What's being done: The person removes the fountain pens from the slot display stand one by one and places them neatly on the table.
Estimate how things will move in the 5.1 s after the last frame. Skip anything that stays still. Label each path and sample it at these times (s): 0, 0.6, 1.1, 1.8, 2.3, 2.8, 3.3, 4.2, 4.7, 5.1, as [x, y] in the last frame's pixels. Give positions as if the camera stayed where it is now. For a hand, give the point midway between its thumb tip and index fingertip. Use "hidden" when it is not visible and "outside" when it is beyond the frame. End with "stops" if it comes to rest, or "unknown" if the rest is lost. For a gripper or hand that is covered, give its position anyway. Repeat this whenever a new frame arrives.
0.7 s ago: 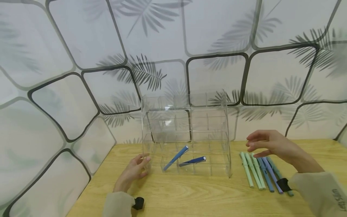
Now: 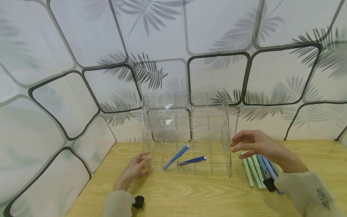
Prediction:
dark blue fountain pen: [194, 160] [194, 160] [194, 160] [194, 160] [193, 160] [193, 160] [197, 159] [207, 155] [215, 155] [225, 156]
right hand: [234, 145] [218, 150] [207, 156] [200, 157] [197, 158] [201, 156] [207, 155] [220, 150] [230, 149] [240, 150]

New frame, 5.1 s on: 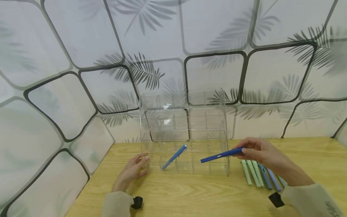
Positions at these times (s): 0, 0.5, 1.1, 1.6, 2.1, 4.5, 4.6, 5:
dark blue fountain pen: [222, 155] [235, 157] [261, 155] [278, 166] [289, 167] [284, 175] stops
right hand: [238, 148] [250, 151] [276, 146] [283, 143] [282, 145] unknown

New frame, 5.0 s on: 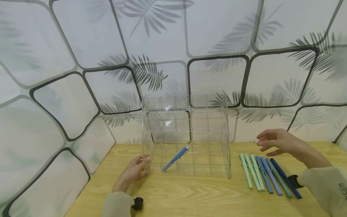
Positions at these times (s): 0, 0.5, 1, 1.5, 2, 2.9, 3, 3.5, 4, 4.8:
light blue fountain pen: [176, 159] [176, 159] [176, 159] [176, 159] [176, 159] [176, 159] [175, 161] [176, 162] [176, 162] [186, 157]
right hand: [257, 141] [243, 138] [225, 141] [211, 145] [199, 148] [189, 148] [189, 149] [181, 156] [180, 157] [193, 153]

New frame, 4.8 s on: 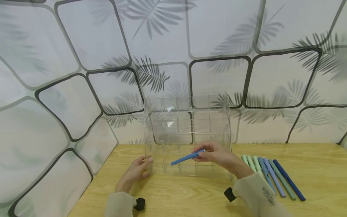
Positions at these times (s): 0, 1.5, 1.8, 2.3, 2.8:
light blue fountain pen: [188, 157] [213, 154] [217, 153] [229, 153] [246, 153]
right hand: [195, 154] [222, 151] [227, 150] [240, 150] [257, 151]

